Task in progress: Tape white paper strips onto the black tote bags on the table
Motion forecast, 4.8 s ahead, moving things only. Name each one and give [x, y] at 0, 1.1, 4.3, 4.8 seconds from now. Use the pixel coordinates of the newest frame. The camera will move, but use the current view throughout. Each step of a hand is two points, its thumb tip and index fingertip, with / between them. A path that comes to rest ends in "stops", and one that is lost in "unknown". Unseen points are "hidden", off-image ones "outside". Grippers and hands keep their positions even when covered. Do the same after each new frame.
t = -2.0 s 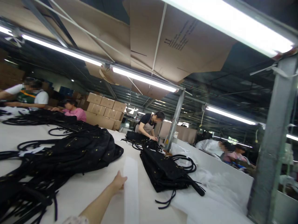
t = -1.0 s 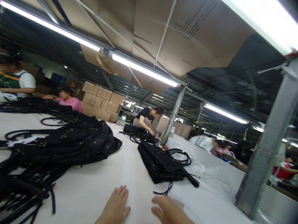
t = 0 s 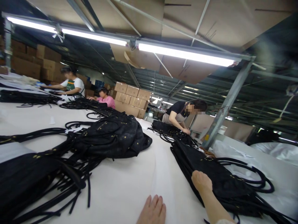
black tote bag: [210, 177] [211, 183] outside outside
left hand: [164, 217]/[165, 204] outside/[165, 205] unknown

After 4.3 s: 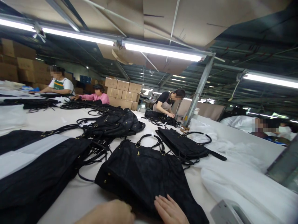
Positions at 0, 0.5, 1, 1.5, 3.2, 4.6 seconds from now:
white paper strip: hidden hidden hidden hidden [150, 140] [146, 178]
black tote bag: [147, 179] [145, 180] [148, 170] [138, 164] [148, 176] [148, 176]
right hand: [164, 211]/[155, 204] [163, 216]/[152, 210] unknown

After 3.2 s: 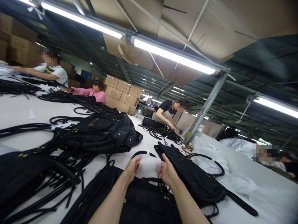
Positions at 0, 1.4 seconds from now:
white paper strip: [149, 167] outside

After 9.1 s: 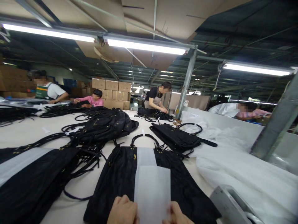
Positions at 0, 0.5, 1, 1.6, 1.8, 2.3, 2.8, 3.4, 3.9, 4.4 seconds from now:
white paper strip: hidden [148, 183] [149, 179] stops
piece of clear tape: hidden hidden hidden hidden hidden outside [210, 213] [151, 169] [154, 174] [153, 170]

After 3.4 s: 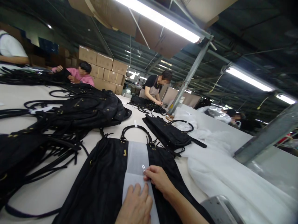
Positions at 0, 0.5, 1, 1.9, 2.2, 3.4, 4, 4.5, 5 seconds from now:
piece of clear tape: [144, 170] [146, 177] [144, 170] hidden hidden hidden hidden hidden hidden
piece of clear tape: hidden hidden hidden hidden hidden [165, 217] [128, 176] stops
left hand: [149, 214]/[148, 202] [150, 213]/[148, 203] [151, 216]/[149, 200] [147, 210]/[151, 199] [145, 207]/[150, 201] [149, 223]/[146, 199] [142, 205]/[145, 201] unknown
right hand: [145, 173]/[145, 176] [145, 170]/[145, 174] [146, 166]/[149, 162] [210, 185]/[211, 192] outside [172, 223]/outside [130, 169]/[129, 172] [127, 167]/[128, 172] [130, 166]/[131, 169]

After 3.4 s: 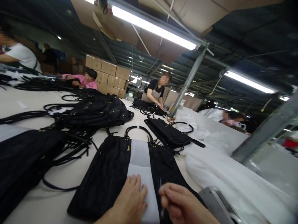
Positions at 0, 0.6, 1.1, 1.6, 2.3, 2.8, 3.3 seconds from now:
piece of clear tape: [161, 190] [132, 166] [132, 166] [134, 167] [132, 167] [132, 163] hidden
left hand: [149, 203]/[148, 186] [144, 192]/[147, 189] unknown
right hand: [165, 192]/[162, 197] [134, 160]/[133, 164] [132, 160]/[132, 164] [134, 158]/[135, 162] [133, 161]/[138, 158] [132, 156]/[136, 157] [135, 143]/[135, 154]

